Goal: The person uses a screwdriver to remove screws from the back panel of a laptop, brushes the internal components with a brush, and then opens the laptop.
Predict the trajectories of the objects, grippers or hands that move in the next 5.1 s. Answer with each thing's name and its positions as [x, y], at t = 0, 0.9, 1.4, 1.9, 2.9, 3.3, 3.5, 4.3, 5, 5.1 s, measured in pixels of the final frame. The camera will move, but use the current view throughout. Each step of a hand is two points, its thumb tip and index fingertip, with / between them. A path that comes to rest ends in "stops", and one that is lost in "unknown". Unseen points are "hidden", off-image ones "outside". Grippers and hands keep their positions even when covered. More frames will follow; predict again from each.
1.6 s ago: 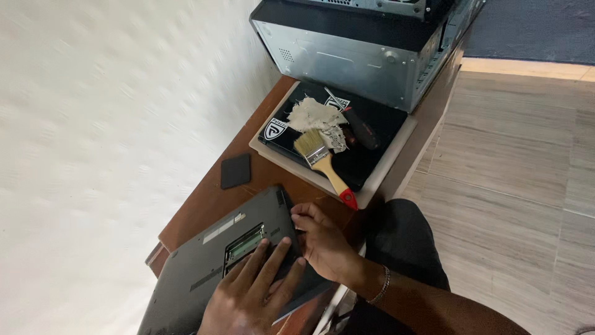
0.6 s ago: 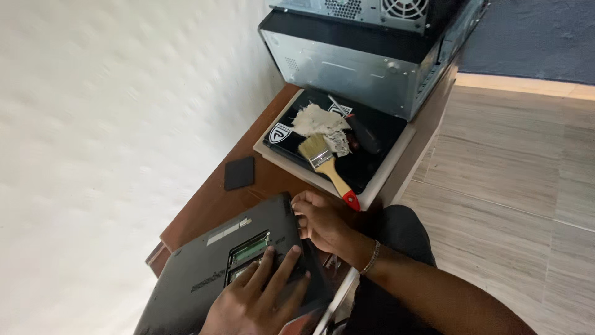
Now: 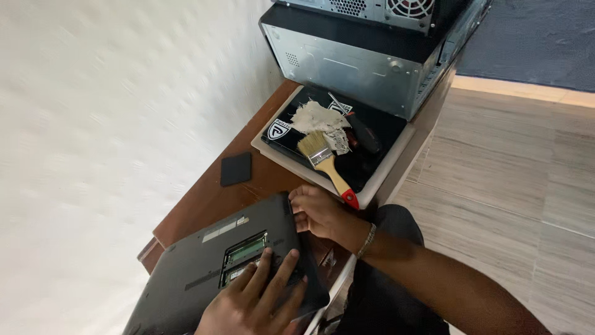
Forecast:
black and silver ASUS laptop: [221, 270] [212, 279] [207, 288] [219, 279] [219, 276] [221, 277] [223, 274] [231, 261] [223, 268] [226, 270]
left hand: [307, 316]/[303, 285] [281, 280]/[286, 262] [283, 276]/[285, 263] [306, 255]/[308, 245] [272, 298]/[270, 280] [289, 315]/[274, 283] [260, 305]/[248, 311] [251, 299]/[254, 302] [249, 299]/[252, 291] [251, 299]/[256, 288]
right hand: [291, 202]/[291, 197] [307, 236]/[320, 245] [308, 258]/[326, 267] [323, 243]/[336, 247] [288, 267]/[305, 263] [297, 267]/[318, 217] [298, 266]/[310, 214] [300, 253]/[311, 210] [286, 268]/[290, 226] [273, 283]/[271, 256]

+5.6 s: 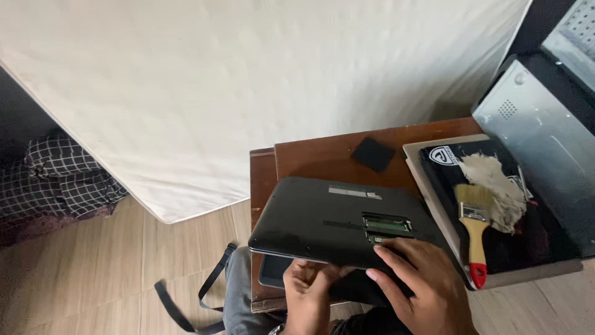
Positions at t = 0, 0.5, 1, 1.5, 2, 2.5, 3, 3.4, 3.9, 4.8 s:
black and silver ASUS laptop: [342, 226] [344, 223] [342, 224] [345, 226] [340, 225] [342, 227] [344, 225] [333, 220] [311, 215] [321, 216]
left hand: [336, 262]/[335, 256] [338, 265]/[332, 253] [340, 268]/[335, 261] [343, 270]/[326, 284] [339, 268]/[335, 248] [337, 269]/[316, 275] [297, 265]/[278, 243] [276, 253]/[260, 216] [259, 268]/[258, 217] [283, 272]/[280, 258]
right hand: [372, 272]/[375, 249] [368, 271]/[370, 240] [367, 270]/[370, 245] [372, 254]/[374, 240] [371, 273]/[367, 247] [385, 279]/[359, 254] [381, 278]/[353, 254] [331, 264]/[305, 245] [258, 251]/[240, 231] [254, 253]/[256, 254]

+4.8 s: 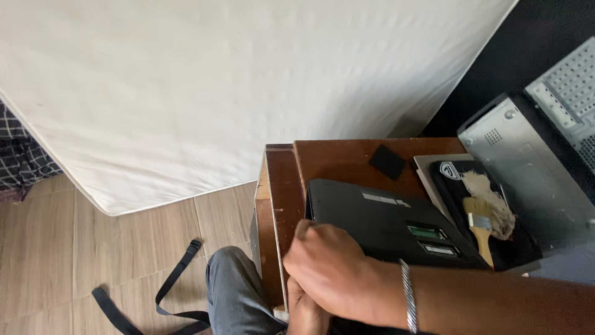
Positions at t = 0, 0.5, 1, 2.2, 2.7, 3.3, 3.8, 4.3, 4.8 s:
black and silver ASUS laptop: [381, 226] [378, 258] [371, 243] [391, 232] [397, 232] [405, 217] [421, 229] [381, 232] [382, 215]
left hand: [332, 282]/[327, 267] [333, 294]/[316, 236] [333, 271]/[313, 232] [344, 262]/[329, 222] unknown
right hand: [312, 264]/[312, 265] [307, 219]/[301, 210] [310, 187]/[306, 185] [397, 267]/[389, 228] [409, 238]/[403, 222] [416, 168]/[427, 176] [476, 225]/[463, 222] [414, 281]/[408, 300] [401, 283]/[399, 306]

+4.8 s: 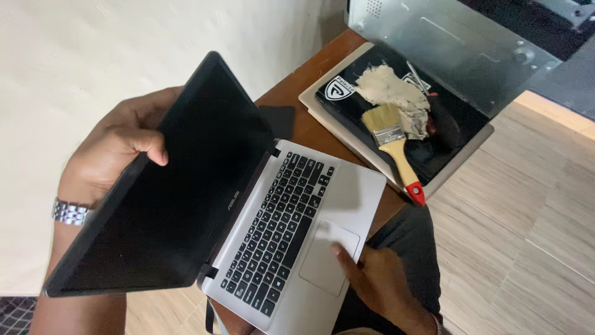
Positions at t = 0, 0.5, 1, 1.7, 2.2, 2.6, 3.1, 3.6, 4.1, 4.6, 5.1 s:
black and silver ASUS laptop: [253, 219] [252, 217] [253, 213] [242, 207] [245, 206] [243, 216] [257, 210] [256, 212] [256, 210] [253, 206] [252, 206]
left hand: [164, 162]/[209, 97] [159, 147]/[203, 113] unknown
right hand: [337, 249]/[352, 267] [331, 255]/[364, 273] [337, 266]/[360, 292] [312, 267]/[334, 282] [324, 268]/[337, 278] [334, 197]/[346, 173] [353, 246]/[368, 226] [305, 312]/[302, 279] [309, 304]/[301, 277] [307, 303]/[297, 275] [304, 305]/[299, 273]

